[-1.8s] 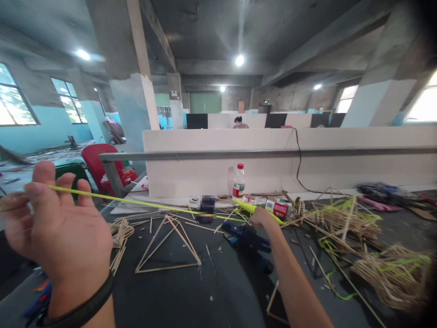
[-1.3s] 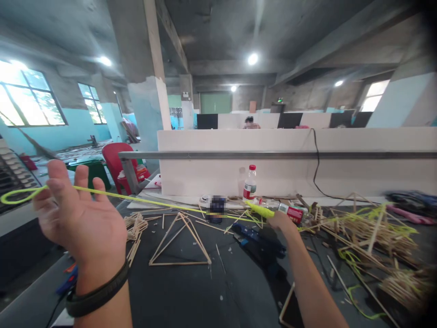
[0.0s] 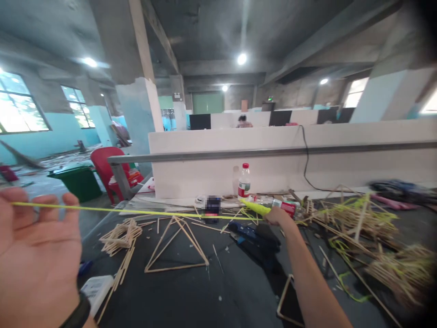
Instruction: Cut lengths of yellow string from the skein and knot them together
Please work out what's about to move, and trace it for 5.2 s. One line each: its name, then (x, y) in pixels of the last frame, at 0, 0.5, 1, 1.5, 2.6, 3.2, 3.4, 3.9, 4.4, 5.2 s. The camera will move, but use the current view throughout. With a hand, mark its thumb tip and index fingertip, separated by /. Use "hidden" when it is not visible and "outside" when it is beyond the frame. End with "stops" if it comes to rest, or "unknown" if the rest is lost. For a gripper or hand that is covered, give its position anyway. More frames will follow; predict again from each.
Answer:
length of yellow string: (130, 212) (155, 227) (208, 257) (202, 254) (208, 263) (209, 266) (211, 265) (229, 274) (235, 266) (270, 273)
black and blue utility knife: (254, 252) (254, 252) (254, 252) (237, 237) (233, 213) (231, 216) (231, 216) (232, 208) (226, 197) (245, 192)
right hand: (263, 219)/(267, 221) (238, 236)/(234, 230) (242, 253)/(243, 240) (245, 251)/(242, 236) (231, 224)/(229, 224) (230, 226)/(233, 232) (230, 225)/(228, 227) (233, 216)/(228, 206) (226, 204)/(224, 194) (242, 199)/(239, 185)

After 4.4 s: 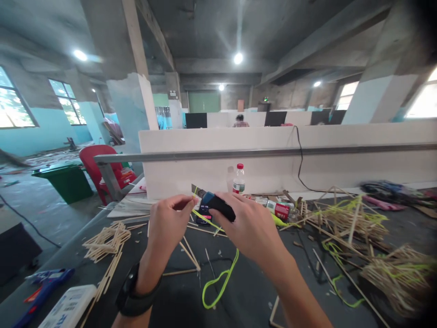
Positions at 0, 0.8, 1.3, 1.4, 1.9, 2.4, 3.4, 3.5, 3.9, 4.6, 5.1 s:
length of yellow string: (225, 281) (263, 289) (321, 240) (328, 253) (328, 251) (264, 266) (202, 312) (210, 296) (211, 299) (195, 212) (159, 205)
black and blue utility knife: (216, 203) (238, 198) (231, 211) (232, 210) (235, 206) (243, 227) (239, 263) stops
left hand: (198, 200)/(197, 204) (205, 213)/(190, 225) (221, 218)/(227, 195) (223, 212)/(231, 196) (221, 206)/(221, 212) (200, 197)/(206, 206) (205, 197)/(207, 212) (213, 203)/(213, 219) (225, 216)/(223, 237) (143, 182)/(146, 179) (62, 198)/(61, 194)
right hand: (217, 210)/(216, 200) (235, 205)/(231, 190) (227, 217)/(219, 206) (228, 217)/(220, 207) (228, 213)/(225, 210) (236, 212)/(224, 211) (219, 205)/(212, 205) (215, 204)/(211, 209) (225, 199)/(231, 214) (205, 216)/(200, 236) (235, 201)/(235, 215)

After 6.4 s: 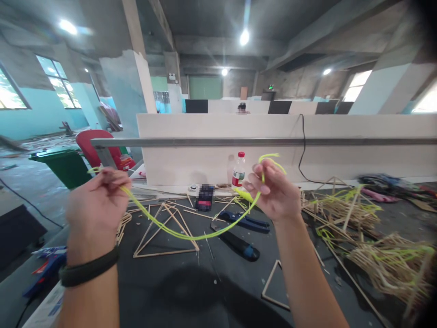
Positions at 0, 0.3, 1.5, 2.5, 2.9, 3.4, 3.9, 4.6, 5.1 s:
length of yellow string: (193, 238) (219, 245) (205, 249) (217, 259) (222, 276) (230, 259) (222, 244) (226, 240) (216, 234)
left hand: (121, 172)/(114, 170) (204, 181)/(208, 188) (212, 186)/(215, 189) (219, 192)/(224, 197) (222, 197)/(226, 201) (233, 212)/(228, 224) (224, 191)/(228, 194) (226, 194)/(229, 192) (229, 194)/(227, 191)
right hand: (264, 169)/(261, 165) (227, 190)/(218, 193) (214, 194)/(207, 195) (224, 205)/(234, 202) (229, 211)/(234, 207) (238, 231)/(223, 243) (236, 200)/(225, 196) (227, 189)/(222, 195) (223, 187)/(219, 193)

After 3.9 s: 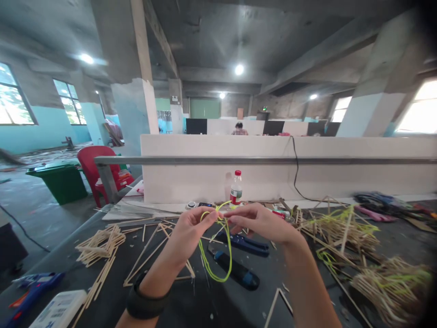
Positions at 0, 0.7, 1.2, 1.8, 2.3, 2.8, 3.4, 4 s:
length of yellow string: (218, 269) (222, 265) (212, 258) (212, 254) (231, 263) (238, 256) (236, 250) (235, 246)
left hand: (220, 212)/(224, 215) (223, 215)/(225, 213) (224, 216)/(224, 212) (215, 207)/(214, 208) (212, 208)/(210, 207) (215, 209)/(216, 213) (217, 213)/(218, 210) (223, 218)/(222, 215)
right hand: (232, 222)/(222, 217) (223, 211)/(219, 216) (219, 209)/(216, 214) (217, 219)/(220, 230) (216, 219)/(217, 229) (216, 225)/(218, 234) (218, 217)/(223, 231) (221, 224)/(234, 232)

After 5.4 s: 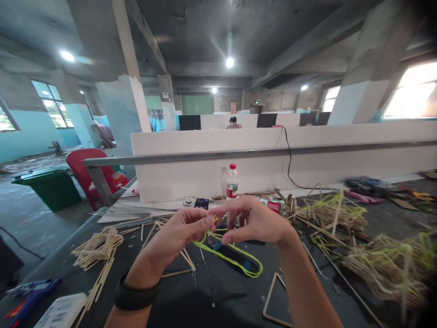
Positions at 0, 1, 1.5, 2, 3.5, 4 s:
length of yellow string: (232, 259) (221, 266) (196, 213) (200, 214) (187, 275) (188, 261)
left hand: (215, 219)/(217, 226) (194, 200)/(199, 199) (114, 206)/(114, 197) (112, 203)/(104, 201) (160, 207)/(156, 188) (174, 212)/(181, 193)
right hand: (223, 245)/(207, 215) (246, 181)/(245, 186) (295, 175)/(294, 175) (301, 179)/(297, 178) (171, 243)/(163, 247) (183, 224)/(178, 224)

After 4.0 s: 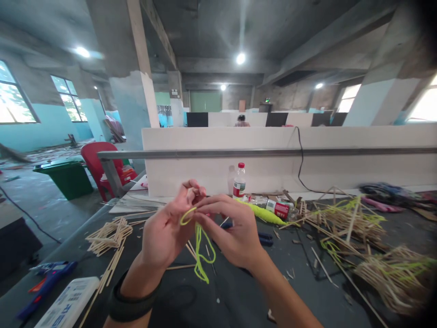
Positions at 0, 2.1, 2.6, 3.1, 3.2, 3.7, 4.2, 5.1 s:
length of yellow string: (202, 255) (185, 196) (183, 200) (132, 251) (154, 256) (193, 260) (210, 257) (225, 264)
black and blue utility knife: (243, 258) (243, 258) (243, 258) (243, 258) (242, 260) (241, 252) (245, 191) (249, 210)
right hand: (197, 219)/(192, 218) (290, 187)/(292, 191) (273, 189)/(277, 194) (228, 257)/(228, 248) (232, 262)/(235, 250) (235, 251)/(237, 245) (238, 210)/(235, 189) (247, 220)/(235, 203)

